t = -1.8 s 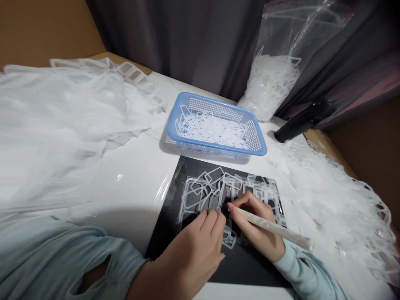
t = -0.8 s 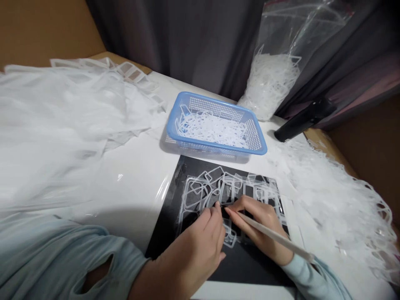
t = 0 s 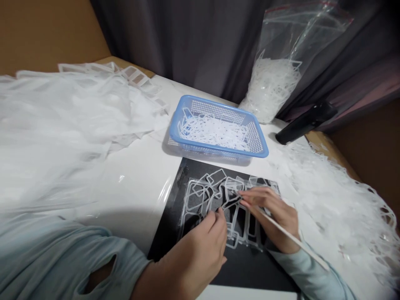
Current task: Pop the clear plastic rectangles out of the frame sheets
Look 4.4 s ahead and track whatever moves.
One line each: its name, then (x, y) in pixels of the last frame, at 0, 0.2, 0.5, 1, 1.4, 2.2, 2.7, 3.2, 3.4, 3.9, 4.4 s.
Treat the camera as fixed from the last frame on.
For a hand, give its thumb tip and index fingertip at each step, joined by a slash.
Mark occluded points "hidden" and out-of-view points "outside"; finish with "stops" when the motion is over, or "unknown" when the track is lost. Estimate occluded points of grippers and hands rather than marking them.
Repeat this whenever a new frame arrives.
white tweezers: (286, 233) (332, 222) (357, 220) (321, 214) (298, 214) (289, 241) outside (275, 286) (300, 264) (295, 268) (298, 275)
clear plastic rectangle: (232, 203) (265, 184) (292, 179) (262, 188) hidden hidden hidden hidden hidden hidden hidden
left hand: (223, 259)/(225, 227) (224, 260)/(226, 227) (224, 260)/(225, 228) (233, 256)/(228, 229) (240, 263)/(243, 226) (222, 268)/(228, 260) (218, 281)/(221, 267) (226, 280)/(226, 266) (224, 277)/(230, 261) (223, 271)/(228, 256) (228, 272)/(230, 257)
right hand: (245, 204)/(243, 203) (279, 184)/(284, 182) (311, 175)/(321, 174) (268, 193)/(270, 195) (255, 205)/(258, 209) (246, 240)/(251, 246) (248, 257)/(239, 260) (245, 246)/(240, 251) (248, 238)/(253, 250) (243, 237)/(250, 251) (245, 242)/(247, 254)

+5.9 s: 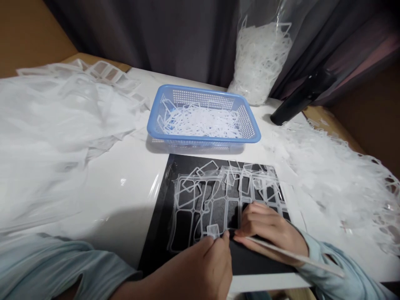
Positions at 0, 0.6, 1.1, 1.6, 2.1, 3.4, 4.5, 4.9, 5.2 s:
white tweezers: (291, 254) (285, 249) (306, 218) (295, 203) (317, 208) (325, 208) (315, 261) (285, 273) (293, 286)
left hand: (221, 259)/(226, 250) (221, 269)/(229, 254) (223, 276)/(232, 253) (228, 283)/(232, 254) (221, 261)/(230, 252) (220, 260)/(230, 252) (235, 277)/(239, 247) (234, 276)/(241, 246) (234, 275)/(241, 242)
right hand: (237, 238)/(239, 240) (244, 216)/(240, 220) (266, 186)/(266, 186) (257, 184)/(257, 184) (279, 169)/(271, 179) (285, 174)/(303, 182) (254, 226)/(257, 254) (247, 233)/(247, 241) (251, 242)/(247, 246)

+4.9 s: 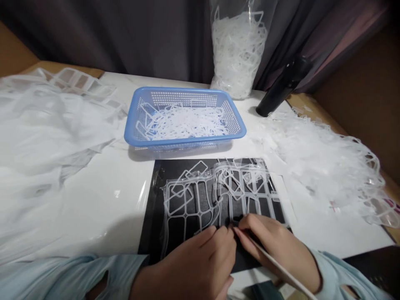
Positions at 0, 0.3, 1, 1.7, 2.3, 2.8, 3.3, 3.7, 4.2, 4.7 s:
white tweezers: (278, 265) (287, 277) outside (301, 253) (326, 225) (320, 264) (300, 234) (297, 241) (292, 264) (279, 253)
translucent plastic frame sheet: (219, 200) (218, 200) (219, 200) (216, 201) (216, 202) (216, 199) (215, 194) stops
left hand: (232, 275)/(236, 244) (232, 274)/(236, 240) (231, 282)/(238, 246) (226, 282)/(229, 256) (232, 284)/(236, 252) (238, 285)/(245, 251) (236, 262)/(245, 226) (237, 244)/(244, 220) (235, 242)/(245, 218) (234, 241)/(244, 218)
right hand: (240, 231)/(241, 239) (244, 239)/(242, 244) (245, 248)/(236, 236) (270, 206)/(266, 203) (264, 189)/(264, 189) (261, 223)/(260, 221) (256, 216)/(256, 215) (255, 221)/(254, 220) (255, 227)/(249, 227) (250, 217)/(241, 211)

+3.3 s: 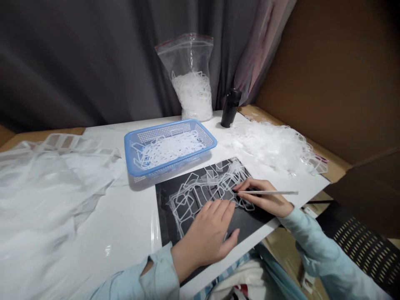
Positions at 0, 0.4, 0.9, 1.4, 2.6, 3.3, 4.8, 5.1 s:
white tweezers: (267, 193) (268, 198) (269, 213) (262, 212) (265, 199) (263, 200) (261, 199) (259, 175)
left hand: (238, 231)/(236, 205) (236, 220)/(235, 202) (234, 220)/(236, 201) (233, 220)/(235, 202) (230, 216)/(230, 199) (234, 219)/(233, 203) (232, 221)/(233, 213) (232, 223)/(233, 214)
right hand: (240, 194)/(241, 195) (241, 198)/(241, 199) (242, 202)/(240, 204) (238, 198)/(232, 197) (237, 197)/(240, 199) (234, 196)/(236, 199) (235, 190)/(235, 194) (234, 166)/(236, 171)

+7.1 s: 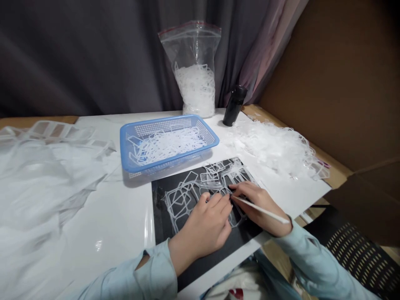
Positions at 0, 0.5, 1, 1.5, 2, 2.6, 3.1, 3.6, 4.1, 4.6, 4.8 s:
white tweezers: (259, 208) (253, 218) (268, 198) (266, 199) (261, 209) (265, 193) (259, 192) (259, 195) (262, 205) (275, 171) (286, 157)
clear plastic rectangle: hidden hidden hidden hidden hidden hidden hidden hidden hidden (237, 169) (245, 153)
left hand: (229, 217)/(232, 206) (229, 219)/(230, 213) (232, 221)/(232, 205) (232, 221)/(231, 217) (230, 221)/(230, 219) (230, 222)/(228, 219) (229, 220)/(229, 215) (229, 220)/(229, 214) (231, 221)/(229, 218) stops
right hand: (235, 196)/(234, 201) (235, 195)/(230, 199) (239, 195)/(240, 197) (237, 199)/(239, 201) (236, 198)/(231, 200) (235, 192)/(239, 195) (230, 193)/(235, 198) (231, 194)/(237, 202) (234, 195)/(233, 198) (246, 160)/(248, 165) (253, 145)/(257, 149)

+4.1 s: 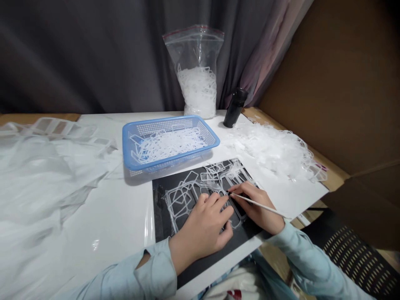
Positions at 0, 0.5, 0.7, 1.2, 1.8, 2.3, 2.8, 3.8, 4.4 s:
white tweezers: (261, 205) (274, 171) (285, 158) (274, 175) (286, 220) (290, 240) (292, 262) (289, 237) (287, 234)
clear plastic rectangle: hidden (237, 169) (245, 154) (230, 171) hidden hidden hidden hidden hidden
left hand: (230, 220)/(228, 218) (229, 222)/(227, 219) (228, 221)/(227, 219) (230, 222)/(229, 215) (236, 229)/(238, 217) (236, 235)/(241, 227) (235, 241)/(240, 232) (238, 241)/(244, 230) (239, 244)/(246, 229)
right hand: (234, 195)/(232, 197) (246, 160)/(248, 165) (253, 146)/(256, 150) (241, 174)/(245, 175) (252, 224)/(253, 227) (250, 231)/(250, 233) (251, 234)/(245, 234) (250, 225)/(254, 233) (247, 222)/(253, 234)

